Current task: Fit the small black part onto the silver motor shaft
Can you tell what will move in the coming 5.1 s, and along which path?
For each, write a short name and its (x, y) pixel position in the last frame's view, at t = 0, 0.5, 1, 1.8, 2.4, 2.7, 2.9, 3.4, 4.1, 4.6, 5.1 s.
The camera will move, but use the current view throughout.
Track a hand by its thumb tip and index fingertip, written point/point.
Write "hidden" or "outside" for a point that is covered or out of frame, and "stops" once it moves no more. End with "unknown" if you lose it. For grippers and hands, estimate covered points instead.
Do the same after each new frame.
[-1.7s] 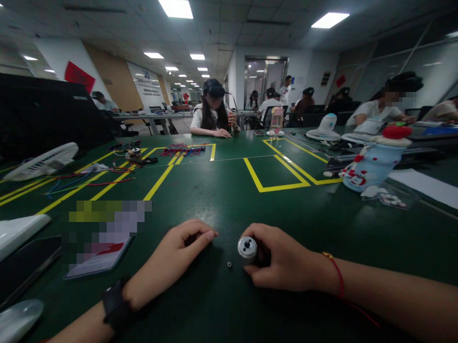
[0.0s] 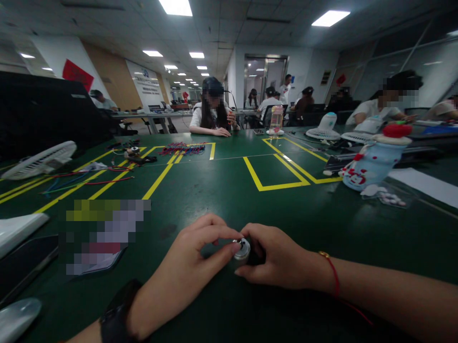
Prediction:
small black ring part: (241, 242) (242, 245) (247, 244) (247, 243) (242, 242) (230, 237) (228, 254) (228, 263) stops
left hand: (236, 244)/(246, 243) (217, 234)/(221, 236) (209, 223)/(213, 228) (218, 235)/(221, 239) (240, 242)/(247, 244) (226, 239)/(234, 239) (226, 255)/(232, 257) (223, 249)/(231, 245) (205, 225)/(214, 223) (208, 230)/(216, 228) (228, 267)/(233, 261)
right hand: (242, 275)/(242, 251) (246, 275)/(240, 249) (252, 273)/(244, 251) (251, 273)/(243, 250) (243, 274)/(240, 252) (245, 273)/(239, 250) (248, 273)/(241, 249) stops

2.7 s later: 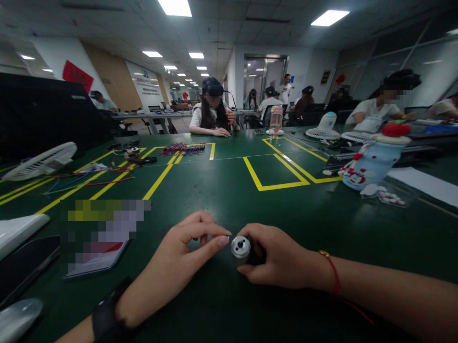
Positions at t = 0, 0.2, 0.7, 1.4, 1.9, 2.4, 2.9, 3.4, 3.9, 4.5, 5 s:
small black ring part: (230, 236) (228, 254) (228, 262) (228, 262) (228, 262) (230, 263) (238, 239) (239, 243) (242, 243) (246, 242) (246, 242)
left hand: (226, 238)/(234, 238) (226, 255)/(232, 257) (223, 248)/(232, 245) (205, 225)/(214, 223) (209, 230)/(216, 228) (228, 267)/(233, 261) (233, 241)/(246, 235) (234, 243)/(245, 241) (214, 227)/(220, 225) (205, 220)/(211, 216) (210, 224)/(216, 223)

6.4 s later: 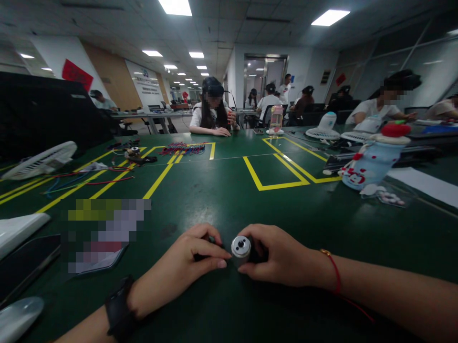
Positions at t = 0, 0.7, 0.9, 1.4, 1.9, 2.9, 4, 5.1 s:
small black ring part: (228, 260) (226, 262) (226, 262) (226, 262) (226, 262) (239, 241) (241, 246) (246, 243)
left hand: (226, 263)/(235, 262) (202, 218)/(208, 214) (200, 217)/(205, 212) (201, 219)/(207, 214) (217, 256)/(226, 252) (235, 244)/(245, 239) (214, 231)/(220, 232) (209, 227)/(215, 227)

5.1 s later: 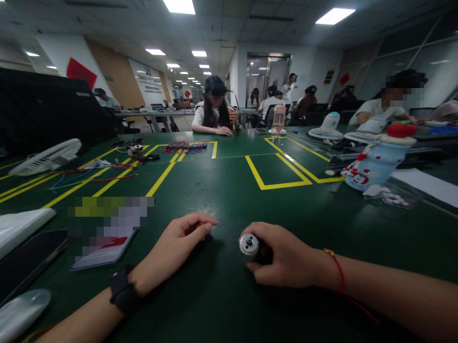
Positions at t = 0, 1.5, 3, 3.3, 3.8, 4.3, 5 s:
small black ring part: (249, 241) (232, 254) (231, 260) (231, 260) (231, 260) (235, 233) (240, 240)
left hand: (212, 225)/(217, 225) (230, 254)/(236, 257) (210, 219)/(215, 219) (211, 220)/(215, 219) (229, 267)/(232, 258) (232, 237)/(236, 235) (236, 238)/(243, 237)
right hand: (255, 270)/(244, 249) (251, 271)/(241, 249) (254, 269)/(243, 248) (254, 271)/(243, 249) (252, 271)/(242, 249) (246, 273)/(239, 249) (245, 274)/(238, 250)

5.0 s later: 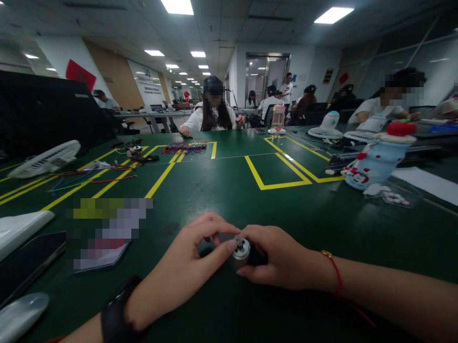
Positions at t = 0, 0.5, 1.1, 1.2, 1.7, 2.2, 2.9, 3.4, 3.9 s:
small black ring part: (239, 241) (244, 245) (245, 245) (245, 245) (245, 245) (242, 242) (229, 232) (229, 261) (227, 261)
left hand: (236, 240)/(242, 238) (216, 224)/(218, 233) (216, 226)/(218, 233) (216, 225)/(218, 234) (220, 229)/(223, 239) (237, 246)/(245, 241) (224, 234)/(231, 232) (228, 263)/(236, 260) (205, 215)/(213, 215)
right hand: (245, 276)/(237, 252) (250, 274)/(239, 251) (251, 273)/(239, 251) (251, 273)/(239, 252) (252, 273)/(239, 250) (248, 272)/(241, 253) (247, 274)/(237, 250) (251, 273)/(239, 251) (254, 271)/(242, 250)

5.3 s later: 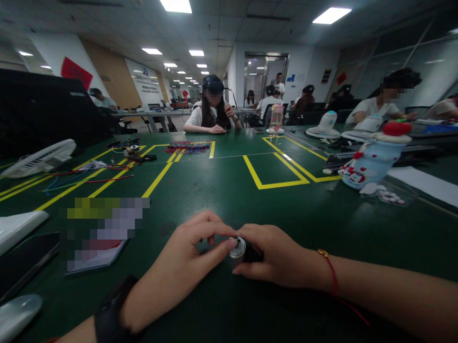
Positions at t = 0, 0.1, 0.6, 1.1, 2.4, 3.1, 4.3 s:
small black ring part: (238, 239) (238, 240) (237, 244) (241, 242) (240, 241) (228, 256) (227, 259)
silver cylindrical motor: (238, 251) (238, 250) (237, 250) (241, 247) (240, 251) (242, 249) (247, 246)
left hand: (233, 241)/(240, 240) (232, 242)/(239, 243) (220, 232)/(225, 237) (218, 229)/(219, 238) (238, 240)/(247, 241) (226, 259)/(236, 253) (214, 259)/(221, 252)
right hand: (238, 275)/(236, 253) (238, 276)/(237, 254) (241, 274)/(233, 249) (248, 269)/(237, 249) (243, 269)/(234, 251) (248, 270)/(238, 251) (252, 267)/(242, 249)

